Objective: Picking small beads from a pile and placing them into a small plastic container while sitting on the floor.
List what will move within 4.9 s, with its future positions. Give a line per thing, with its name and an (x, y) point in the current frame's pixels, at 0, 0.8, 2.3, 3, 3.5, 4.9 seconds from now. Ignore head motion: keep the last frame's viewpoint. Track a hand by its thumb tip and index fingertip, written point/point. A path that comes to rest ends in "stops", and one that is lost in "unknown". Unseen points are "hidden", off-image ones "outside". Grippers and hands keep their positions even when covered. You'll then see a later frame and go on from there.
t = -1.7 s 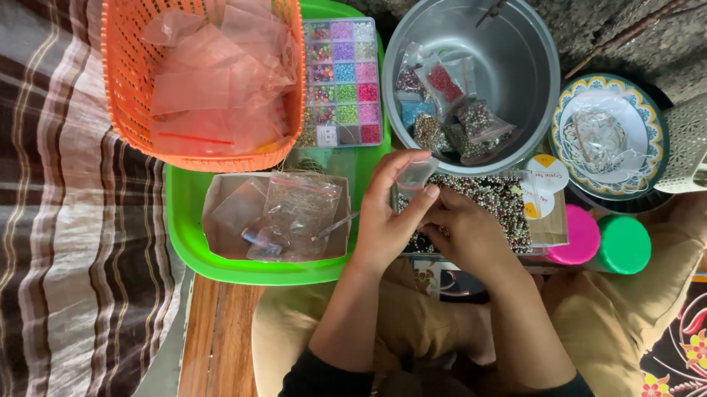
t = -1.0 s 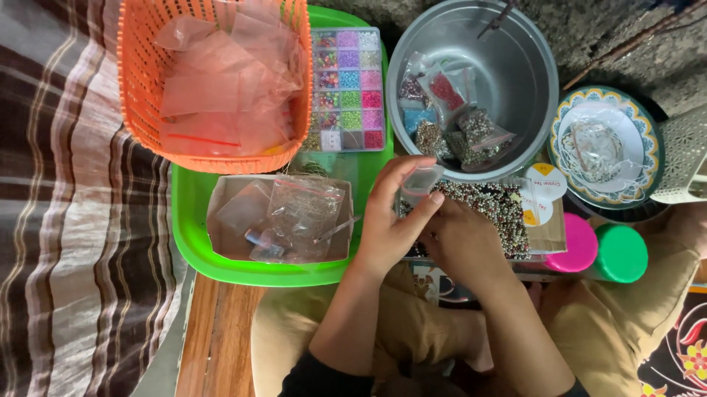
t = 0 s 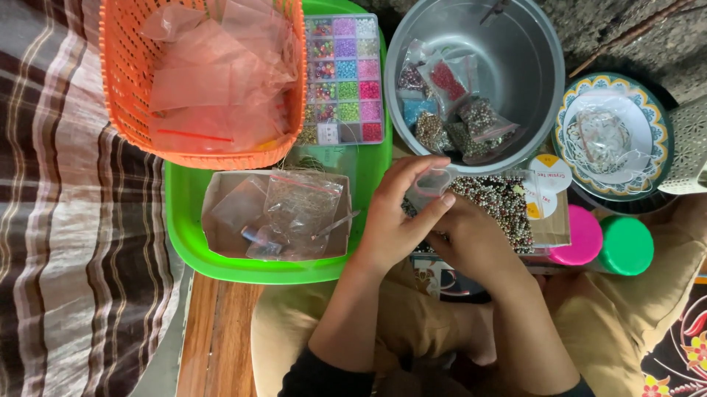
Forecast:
small clear plastic bag: (430, 186) (417, 178) (446, 199) (446, 196) (417, 190) (431, 191)
left hand: (454, 198)/(446, 160) (444, 188)/(433, 150) (469, 220)/(461, 179) (462, 219)/(459, 183) (441, 207)/(430, 168) (459, 209)/(447, 171)
right hand: (430, 238)/(434, 236) (418, 232)/(428, 218) (542, 216)/(544, 208) (541, 209)/(541, 199) (546, 204)/(552, 189) (528, 208)/(519, 194)

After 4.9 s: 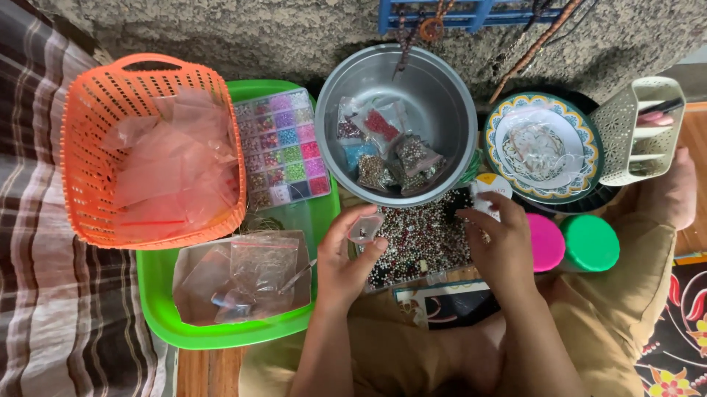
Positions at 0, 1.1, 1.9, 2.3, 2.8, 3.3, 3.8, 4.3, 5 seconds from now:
small clear plastic bag: (365, 228) (370, 229) (373, 229) (374, 230) (376, 229) (394, 240) (383, 230) (380, 231) (400, 247)
left hand: (391, 240)/(375, 208) (395, 242)/(380, 209) (397, 243)/(383, 209) (398, 243)/(384, 209) (401, 242)/(386, 208) (413, 254)/(404, 214) (409, 245)/(391, 206) (406, 243)/(386, 207) (415, 263)/(412, 222)
right hand: (471, 222)/(458, 211) (432, 241)/(430, 235) (443, 239)/(435, 234) (441, 242)/(433, 240) (439, 237)/(440, 239) (453, 225)/(439, 232) (450, 225)/(442, 217) (426, 236)/(428, 231) (446, 245)/(438, 251)

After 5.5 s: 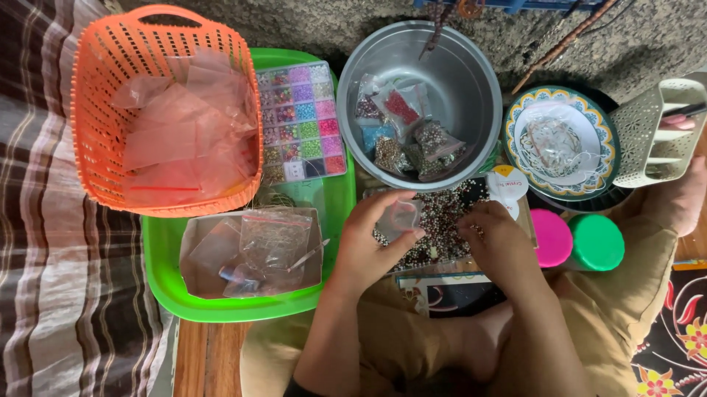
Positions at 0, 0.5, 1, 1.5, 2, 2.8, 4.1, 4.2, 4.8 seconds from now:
small clear plastic bag: (399, 218) (402, 219) (405, 221) (407, 223) (409, 225) (404, 220) (410, 221) (410, 221) (424, 234)
left hand: (424, 238)/(416, 193) (424, 235)/(416, 195) (426, 236)/(417, 194) (426, 240)/(420, 195) (428, 243)/(423, 199) (426, 237)/(417, 195) (428, 238)/(421, 196) (428, 239)/(421, 196) (439, 251)/(437, 207)
right hand: (462, 230)/(463, 228) (452, 230)/(446, 223) (452, 232)/(448, 226) (453, 228)/(450, 224) (476, 200)/(471, 193) (461, 218)/(452, 196) (463, 240)/(446, 205) (463, 237)/(445, 207) (473, 229)/(488, 188)

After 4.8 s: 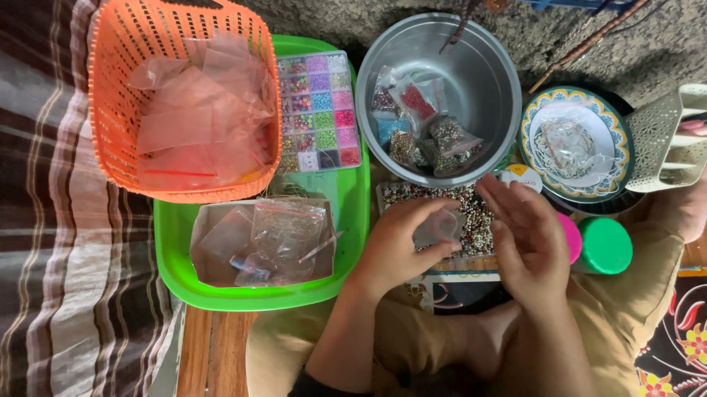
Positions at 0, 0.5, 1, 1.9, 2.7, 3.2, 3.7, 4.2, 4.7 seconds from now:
small clear plastic bag: (439, 227) (423, 213) (424, 213) (425, 216) (428, 216) stops
left hand: (452, 245)/(454, 200) (446, 232)/(439, 190) (447, 232)/(439, 190) (448, 233)/(440, 191) (446, 236)/(442, 192) stops
right hand: (488, 224)/(507, 183) (467, 220)/(459, 203) (464, 214)/(463, 210) (467, 213)/(465, 213) (470, 213)/(468, 208) (458, 221)/(458, 217) (455, 227)/(457, 228) (463, 226)/(462, 218) (468, 209)/(468, 208)

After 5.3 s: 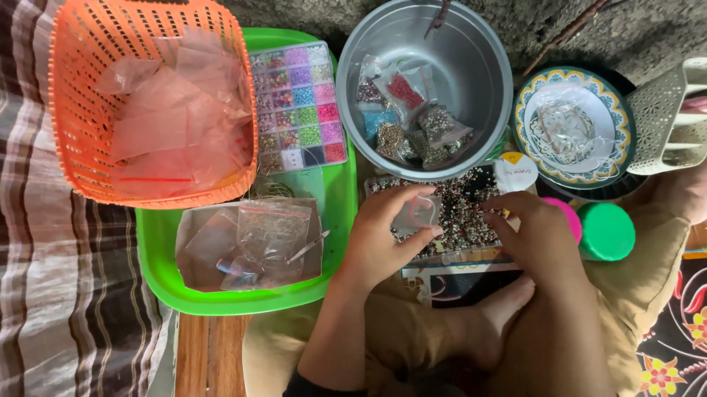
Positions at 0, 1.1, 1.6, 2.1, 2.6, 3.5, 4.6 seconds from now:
small clear plastic bag: (416, 213) (403, 214) (397, 222) (399, 230) (412, 229) (408, 224) (407, 218)
clear tray of mixed dark and silver beads: (441, 213) (441, 213) (427, 223) (425, 220) (442, 232) (437, 211) (437, 211)
left hand: (435, 232)/(429, 188) (427, 232)/(417, 194) (426, 240)/(408, 202) (426, 245)/(411, 208) (441, 245)/(428, 209) (433, 233)/(422, 202) (431, 223)/(419, 196)
right hand: (493, 218)/(489, 207) (481, 191)/(482, 189) (467, 190)/(469, 185) (460, 192)/(471, 185) (470, 211)/(470, 215) (439, 227)/(433, 213) (481, 210)/(472, 195)

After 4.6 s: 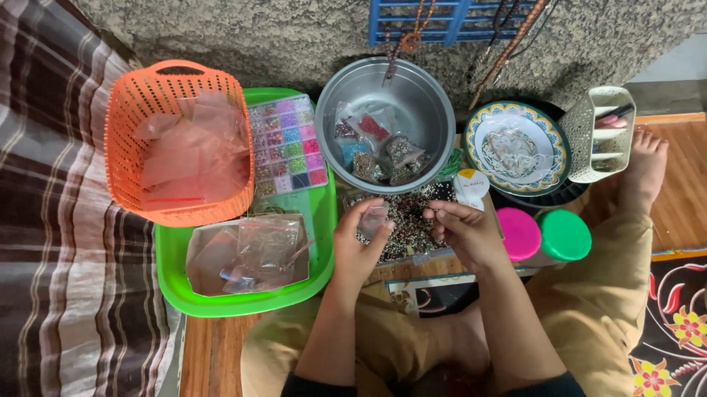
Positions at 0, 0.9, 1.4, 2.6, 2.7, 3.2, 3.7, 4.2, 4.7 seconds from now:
small clear plastic bag: (373, 219) (364, 215) (366, 216) (369, 217) (369, 216) (385, 224) (385, 227) (388, 227) (364, 210)
left hand: (392, 223)/(381, 202) (384, 220)/(371, 198) (385, 221)/(374, 200) (388, 222)/(376, 202) (390, 222)/(377, 201) (400, 228)/(394, 207) (398, 228)/(393, 207) (400, 228)/(393, 205) (386, 220)/(372, 196)
right hand: (438, 214)/(431, 203) (400, 230)/(399, 208) (429, 213)/(423, 199) (431, 213)/(428, 202) (428, 212)/(426, 199) (410, 219)/(407, 200) (410, 218)/(399, 198) (411, 210)/(398, 184) (408, 217)/(407, 198)

